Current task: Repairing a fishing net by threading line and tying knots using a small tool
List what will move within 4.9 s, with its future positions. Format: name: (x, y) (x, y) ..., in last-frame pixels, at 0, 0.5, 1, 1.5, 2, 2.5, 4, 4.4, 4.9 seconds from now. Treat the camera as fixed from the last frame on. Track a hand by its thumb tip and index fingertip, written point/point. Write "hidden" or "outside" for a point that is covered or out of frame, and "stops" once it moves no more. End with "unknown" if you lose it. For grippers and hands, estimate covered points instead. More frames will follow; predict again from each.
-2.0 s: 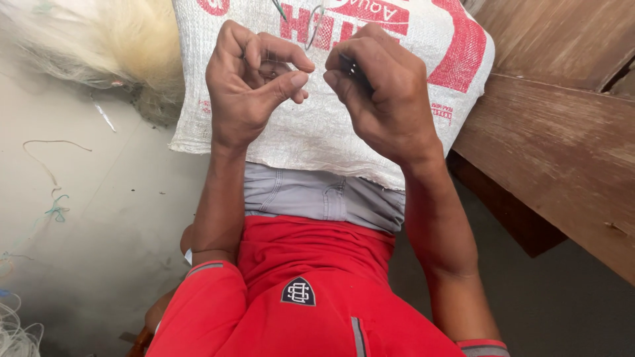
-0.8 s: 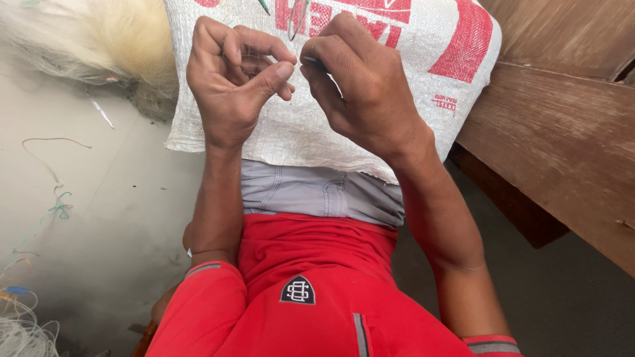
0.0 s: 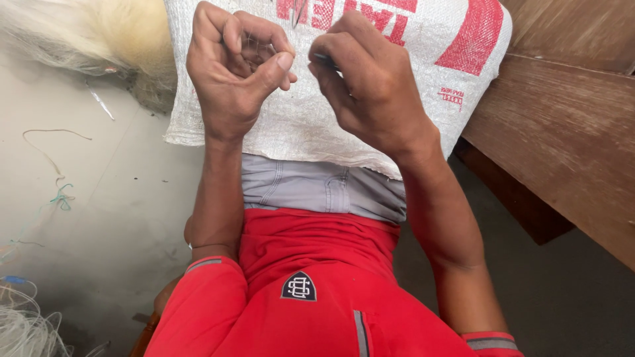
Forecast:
black netting needle: (327, 62) (369, 70) (375, 72) (352, 41) (298, 37) (305, 40) (324, 90) (350, 94) (337, 79)
clear nylon fishing net mesh: (258, 48) (255, 49) (251, 48) (234, 35) (244, 39) (247, 43) (262, 66) stops
left hand: (285, 60)/(230, 46) (283, 62)/(228, 46) (282, 55)/(226, 43) (262, 41)/(220, 32) (273, 52)/(228, 39) (280, 60)/(238, 43) (296, 77)/(241, 65) (292, 78)/(239, 64) (285, 81)/(238, 63)
right hand: (315, 62)/(315, 57) (347, 69)/(350, 64) (349, 71)/(353, 66) (332, 51)/(326, 15) (302, 41)/(291, 30) (305, 48)/(297, 18) (322, 90)/(341, 43) (360, 119)/(361, 102) (323, 90)/(329, 65)

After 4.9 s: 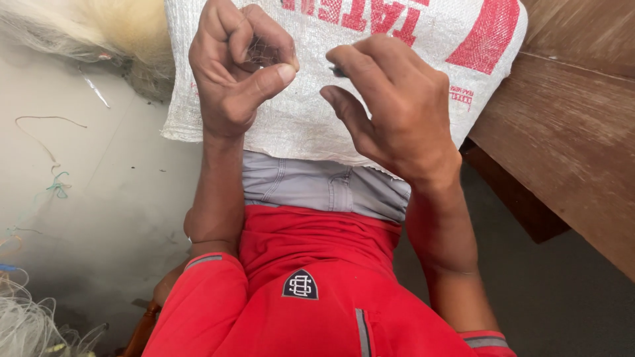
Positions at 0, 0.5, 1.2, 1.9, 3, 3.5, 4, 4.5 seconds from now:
black netting needle: (341, 71) (357, 121) (365, 60) (356, 99) (333, 127) (321, 245) (350, 152) (336, 160)
clear nylon fishing net mesh: (261, 54) (258, 53) (288, 31) (275, 59) (268, 67) (265, 51) (285, 46) (286, 47)
left hand: (286, 73)/(235, 53) (280, 75)/(232, 54) (272, 33)/(291, 2) (257, 48)/(269, 48) (296, 78)/(274, 73) (290, 70)/(273, 53) (287, 47)/(316, 21) (291, 49)/(293, 55)
right hand: (326, 83)/(333, 57) (340, 118)/(331, 116) (338, 68)/(329, 67) (327, 107)/(319, 100) (327, 135)/(323, 87) (312, 230)/(307, 217) (342, 157)/(332, 138) (348, 147)/(319, 144)

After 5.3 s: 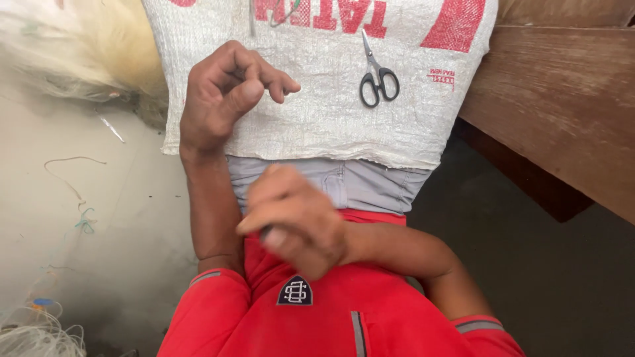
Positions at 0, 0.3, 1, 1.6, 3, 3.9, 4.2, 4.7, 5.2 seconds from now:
black netting needle: (266, 232) (217, 238) (355, 84) (312, 62) (321, 63) (275, 96) (358, 78) (363, 112) (368, 148)
clear nylon fishing net mesh: (248, 75) (258, 93) (241, 84) (238, 86) (239, 86) (246, 82) (237, 81) (239, 77) (233, 78)
left hand: (260, 89)/(254, 86) (272, 116)/(258, 94) (265, 98)/(239, 84) (268, 102)/(245, 86) (271, 104)/(249, 86) (275, 94)/(256, 81) (268, 92)/(243, 77) (263, 90)/(239, 78) (261, 88)/(232, 79)
right hand: (268, 230)/(247, 222) (205, 260)/(193, 257) (336, 97)/(317, 81) (303, 68)/(295, 61) (315, 67)/(306, 59) (264, 121)/(262, 108) (345, 84)/(347, 72) (255, 185)/(244, 176) (361, 148)/(357, 138)

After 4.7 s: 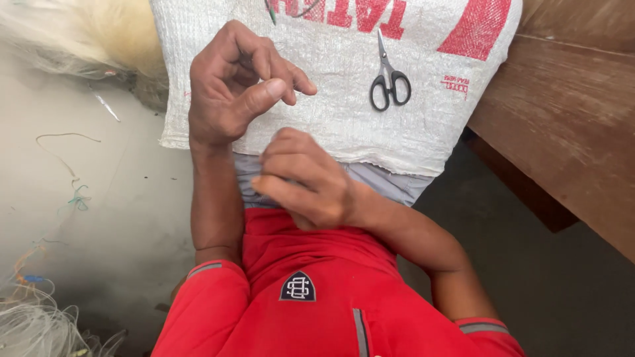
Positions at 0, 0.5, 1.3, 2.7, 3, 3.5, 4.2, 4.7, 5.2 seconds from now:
black netting needle: (395, 125) (399, 165) (204, 177) (286, 62) (291, 58) (302, 61) (300, 55) (302, 57) (290, 75)
left hand: (281, 89)/(256, 75) (279, 86)/(249, 75) (280, 71)/(230, 71) (270, 84)/(225, 82) (273, 85)/(226, 83) (274, 85)/(227, 83) (275, 85)/(228, 83) (274, 86)/(228, 85) (280, 94)/(232, 85)
right hand: (269, 192)/(258, 181) (391, 164)/(388, 154) (212, 182)/(201, 166) (289, 60)/(284, 56) (294, 58)/(288, 52) (295, 65)/(291, 63) (297, 57)/(291, 50) (295, 60)/(290, 53) (294, 69)/(295, 62)

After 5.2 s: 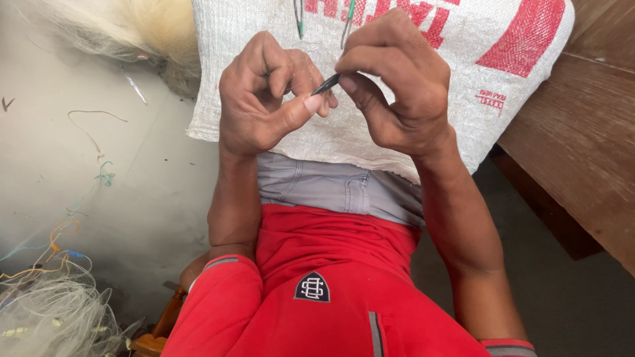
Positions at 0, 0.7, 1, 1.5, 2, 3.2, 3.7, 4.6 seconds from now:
black netting needle: (331, 81) (301, 125) (303, 171) (379, 131) (382, 94) (400, 112) (430, 102) (390, 57)
clear nylon fishing net mesh: (292, 87) (283, 89) (294, 87) (294, 89) (299, 84) (301, 85) (301, 88) (296, 74)
left hand: (318, 100)/(272, 88) (319, 105)/(285, 90) (316, 102)/(277, 86) (317, 103)/(280, 91) (317, 102)/(279, 96) (332, 96)/(283, 103) (330, 99)/(286, 111) (274, 67)/(280, 67)
right hand: (335, 75)/(338, 70) (299, 138)/(287, 107) (284, 196)/(287, 219) (353, 125)/(357, 105) (347, 101)/(344, 99) (368, 121)/(360, 117) (396, 114)/(394, 106) (388, 68)/(376, 47)

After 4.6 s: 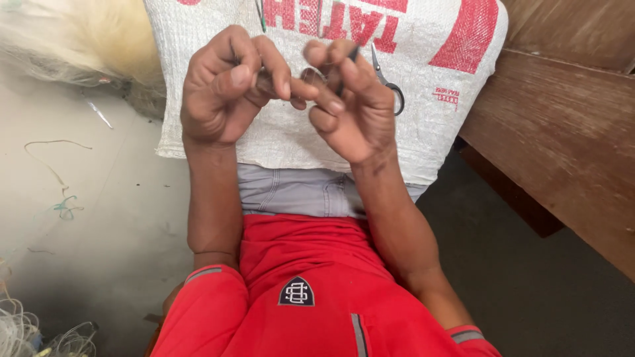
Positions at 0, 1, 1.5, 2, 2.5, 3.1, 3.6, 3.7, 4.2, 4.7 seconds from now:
black netting needle: (347, 60) (352, 81) (347, 72) (332, 84) (390, 69) (363, 63) (546, 111) (552, 107) (336, 68) (326, 55)
clear nylon fishing net mesh: (263, 79) (281, 50) (256, 39) (251, 63) (248, 63) (266, 73) (266, 78) stops
left hand: (241, 73)/(247, 74) (270, 39)/(294, 32) (228, 36)/(252, 24) (215, 57)/(242, 63) (217, 60)/(242, 65) (238, 63)/(262, 72) (248, 59)/(266, 74) (249, 58)/(266, 75) (251, 65)/(268, 80) (258, 65)/(276, 85)
right hand: (347, 70)/(334, 51) (329, 82)/(337, 74) (317, 73)/(324, 67) (307, 90)/(311, 81) (382, 73)/(386, 27) (374, 65)/(364, 48) (547, 125)/(568, 97) (557, 124)/(575, 98) (352, 64)/(340, 58) (330, 51)/(323, 57)

